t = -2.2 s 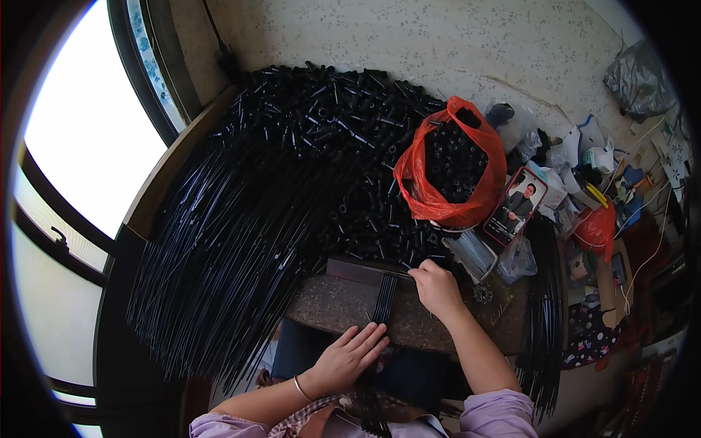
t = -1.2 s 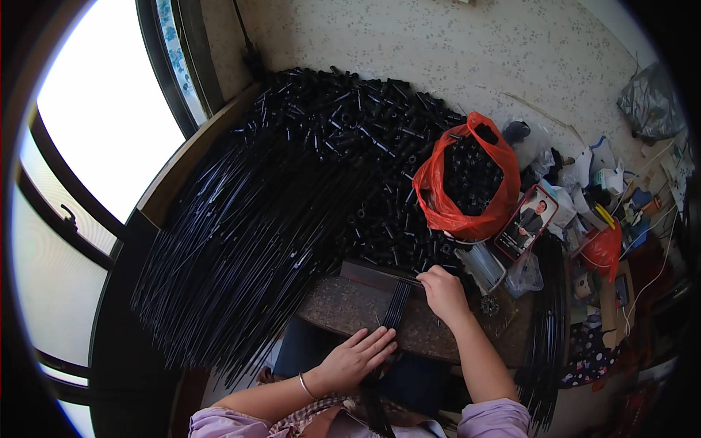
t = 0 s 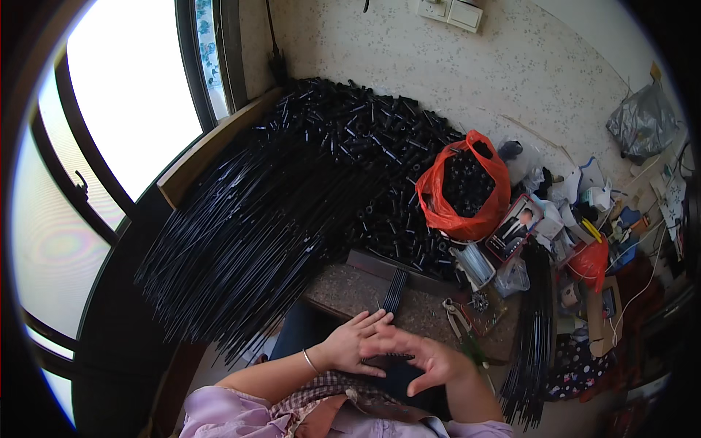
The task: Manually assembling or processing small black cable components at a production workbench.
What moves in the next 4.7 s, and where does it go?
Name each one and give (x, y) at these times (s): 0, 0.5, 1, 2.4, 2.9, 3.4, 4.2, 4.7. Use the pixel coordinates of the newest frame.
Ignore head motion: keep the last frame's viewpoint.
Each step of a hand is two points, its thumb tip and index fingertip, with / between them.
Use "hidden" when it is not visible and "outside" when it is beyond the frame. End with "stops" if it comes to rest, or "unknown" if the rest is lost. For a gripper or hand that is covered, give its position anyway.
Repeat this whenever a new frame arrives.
bundle of black umbrella ribs: (391, 304) (467, 395) (397, 292) (400, 344) (385, 359) (382, 364) (373, 369) (372, 374)
black plastic tube runner: hidden hidden hidden hidden hidden hidden (370, 303) (340, 297)
left hand: (387, 382)/(395, 338) (395, 367)/(416, 353) (367, 288)/(387, 294) (381, 174)/(391, 158) (408, 164)/(404, 156) (381, 257)/(375, 249) (390, 322)/(392, 315) (370, 316)/(371, 307)
right hand: (406, 385)/(387, 340) outside (474, 297)/(452, 287) (404, 338)/(397, 335) (412, 334)/(407, 330) (415, 336)/(410, 333) (404, 340)/(401, 335) (405, 340)/(404, 337)

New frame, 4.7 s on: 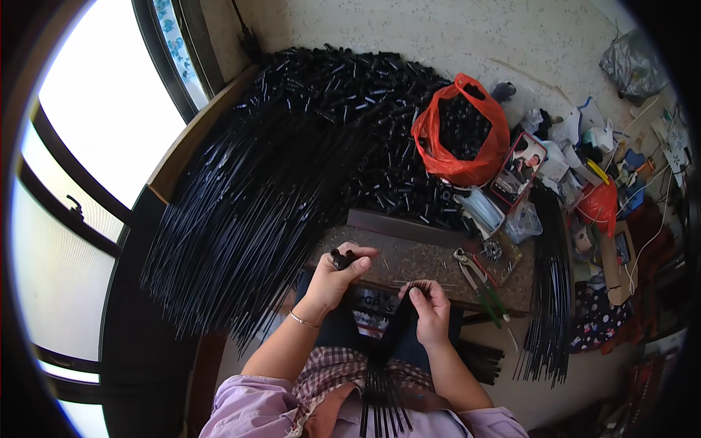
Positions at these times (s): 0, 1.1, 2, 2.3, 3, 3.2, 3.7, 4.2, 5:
bundle of black umbrella ribs: (390, 339) (386, 344) (384, 341) (383, 344) (380, 347) (382, 347) (383, 349) (385, 350) (386, 358)
thin metal wire: (422, 284) (419, 288) (396, 292) (391, 288) (404, 283) hidden hidden hidden hidden
black plastic tube runner: (337, 256) (395, 281) (391, 284) (392, 280) (384, 284) (390, 288) (393, 292) (391, 298) hidden
black plastic tube runner: (347, 261) (359, 275) (365, 282) (363, 289) (358, 253) (395, 261) (402, 263) (394, 273) (422, 310)
left hand: (381, 277)/(381, 268) (393, 298)/(399, 289) (396, 309)/(396, 293) (393, 305)/(395, 294) (386, 268)/(401, 254) (411, 271)/(427, 267) (409, 292)/(411, 275) (402, 292)/(398, 289) (406, 338)/(414, 323)
right hand: (422, 299)/(419, 296) (412, 308)/(419, 299) (407, 308)/(412, 298) (409, 305)/(402, 298) (393, 311)/(389, 313) (401, 311)/(398, 310) (403, 310)/(399, 307) (406, 314)/(399, 310) (424, 339)/(414, 327)

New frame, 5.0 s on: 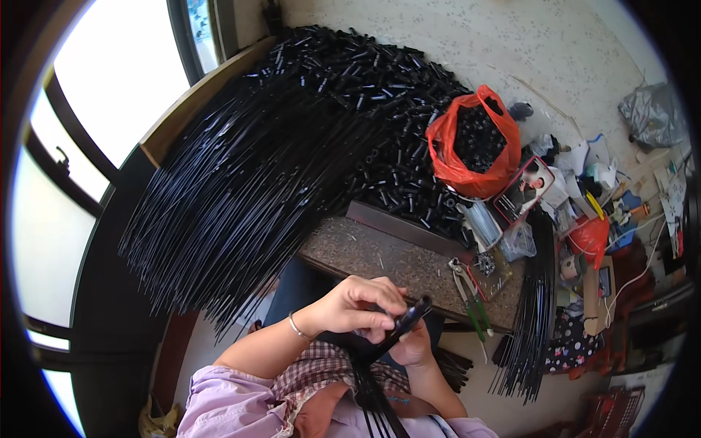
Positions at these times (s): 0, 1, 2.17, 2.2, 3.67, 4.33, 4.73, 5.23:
bundle of black umbrella ribs: (372, 357) (369, 281) (370, 284) (378, 280) (391, 266) (397, 264) (409, 261) (412, 265)
black plastic tube runner: (414, 313) (393, 271) (382, 258) (389, 253) (414, 221) (430, 218) (436, 213) (436, 220)
green-handled pincers: (470, 295) (470, 295) (470, 295) (470, 295) (417, 331) (439, 314) (422, 321) (445, 305)
left hand: (397, 340)/(407, 326) (394, 315)/(394, 290) (395, 312)/(397, 301) (398, 310)/(402, 298) (427, 351)/(432, 256) (434, 356)/(430, 280) (440, 354)/(430, 275) (431, 356)/(433, 280)
right hand: (411, 343)/(403, 329) (387, 319)/(393, 308) (388, 304)/(411, 283) (390, 305)/(412, 288) (457, 380)/(439, 383) (439, 349)/(449, 330) (418, 373)/(420, 352) (466, 335)/(487, 313)

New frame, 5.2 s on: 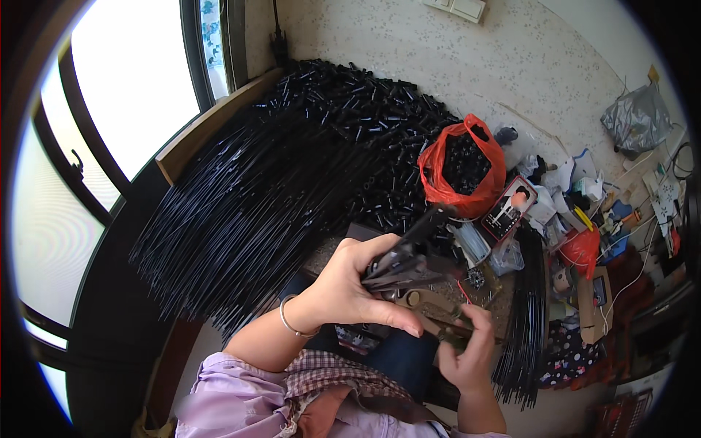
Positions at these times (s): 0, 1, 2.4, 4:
bundle of black umbrella ribs: (403, 268) (386, 266) (356, 285) (361, 257)
black plastic tube runner: (422, 231) (412, 228) (356, 269) (375, 252)
green-handled pincers: (438, 316) (402, 333) (399, 336) (394, 337)
left hand: (421, 347)/(421, 283) (426, 323)/(417, 287) (415, 321)/(404, 286) (403, 297)/(400, 295)
right hand: (457, 341)/(474, 318) (398, 377)/(390, 361) (402, 374)/(404, 361) (410, 389)/(397, 384)

